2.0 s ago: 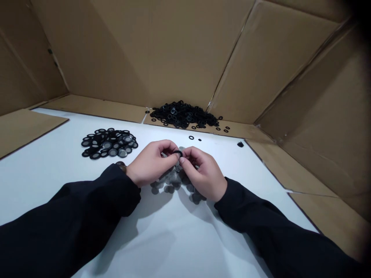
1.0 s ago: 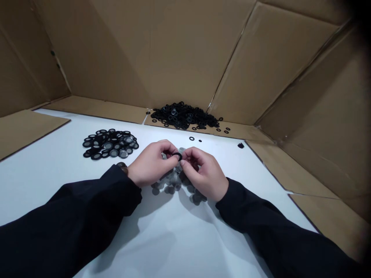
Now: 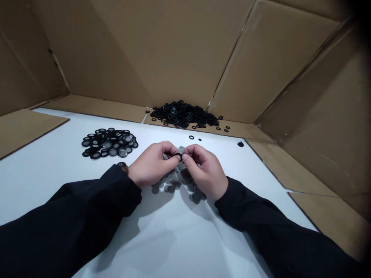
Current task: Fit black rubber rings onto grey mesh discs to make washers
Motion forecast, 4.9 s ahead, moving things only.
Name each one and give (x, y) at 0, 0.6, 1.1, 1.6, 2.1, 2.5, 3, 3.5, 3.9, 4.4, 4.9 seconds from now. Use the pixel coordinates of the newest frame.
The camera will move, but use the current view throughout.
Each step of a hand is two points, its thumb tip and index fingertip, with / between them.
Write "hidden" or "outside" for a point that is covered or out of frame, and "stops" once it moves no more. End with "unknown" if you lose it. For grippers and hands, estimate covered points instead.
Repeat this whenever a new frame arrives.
black rubber ring with mesh disc: (179, 158) (179, 155) (177, 155) (180, 158) (180, 158) (181, 158) (180, 159) (180, 159) (181, 161) (168, 149) hidden
left hand: (182, 157)/(181, 160) (181, 156)/(180, 160) (181, 156)/(180, 158) (182, 158)/(182, 161) (185, 158)/(183, 163) (184, 158)/(183, 162) (184, 159)/(182, 164) (181, 160)/(183, 164) (183, 161)/(182, 166) (171, 148)/(170, 152) (122, 133)/(123, 137)
right hand: (184, 158)/(183, 159) (183, 159)/(184, 161) (183, 162)/(181, 157) (182, 162)/(177, 153) (182, 164)/(181, 154) (184, 164)/(177, 152) (182, 164)/(180, 155) (185, 165)/(175, 153) (181, 165)/(178, 155) (182, 160)/(175, 140) (158, 189)/(160, 155)

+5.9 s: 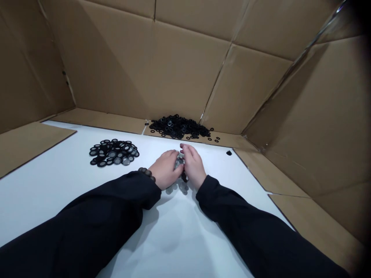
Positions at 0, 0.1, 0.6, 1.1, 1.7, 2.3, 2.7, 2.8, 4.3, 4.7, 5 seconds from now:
black rubber ring: hidden hidden (190, 149) (174, 154) (170, 150) (174, 153) stops
right hand: (185, 146)/(180, 145) (187, 145)/(183, 143) (186, 150)/(187, 149) (178, 151)/(176, 152) (180, 154)/(179, 158) (179, 154)/(180, 150) (177, 157)/(178, 154) (177, 157)/(178, 156) (178, 152)/(178, 157) stops

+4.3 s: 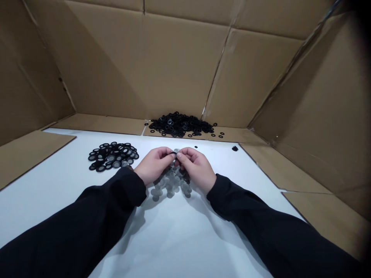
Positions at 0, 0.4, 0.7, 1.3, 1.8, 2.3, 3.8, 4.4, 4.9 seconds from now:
right hand: (176, 154)/(177, 159) (175, 157)/(176, 159) (176, 155)/(177, 160) (176, 157)/(178, 163) (178, 153)/(179, 159) (179, 157)/(180, 163) (179, 157)/(179, 161) (178, 160)/(178, 156) (179, 166)/(172, 156)

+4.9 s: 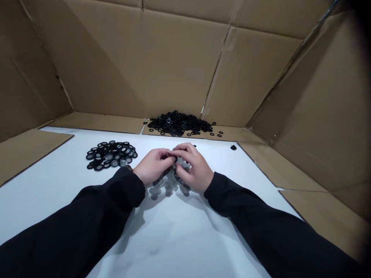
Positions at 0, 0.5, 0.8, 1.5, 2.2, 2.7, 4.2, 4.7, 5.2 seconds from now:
black rubber ring: hidden hidden hidden (181, 135) (170, 156) (168, 155) (173, 157) stops
left hand: (178, 158)/(177, 163) (177, 157)/(175, 161) (145, 141)/(147, 139) (132, 136)/(134, 137) (172, 160)/(176, 153) (173, 159)/(173, 152) (177, 162)/(177, 162) (176, 163)/(177, 164) (175, 162)/(174, 162)
right hand: (177, 165)/(170, 154) (180, 163)/(171, 150) (187, 143)/(185, 138) (180, 135)/(179, 135) (178, 158)/(178, 157) (178, 162)/(178, 164) (177, 158)/(177, 158) (177, 160)/(178, 158) (175, 162)/(178, 162)

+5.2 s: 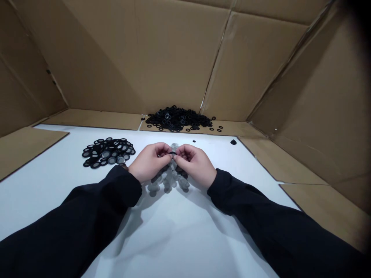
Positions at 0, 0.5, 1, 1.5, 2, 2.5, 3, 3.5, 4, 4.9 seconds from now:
left hand: (174, 158)/(173, 157) (175, 157)/(174, 160) (175, 154)/(173, 155) (177, 158)/(174, 162) (176, 150)/(173, 154) (177, 152)/(174, 157) (177, 154)/(174, 157) (178, 148)/(175, 154) (176, 150)/(174, 156) (176, 152)/(173, 158)
right hand: (174, 158)/(177, 158) (175, 154)/(177, 158) (175, 154)/(175, 156) (176, 155)/(178, 159) (176, 152)/(175, 154) (177, 153)/(178, 158) (176, 151)/(177, 158) stops

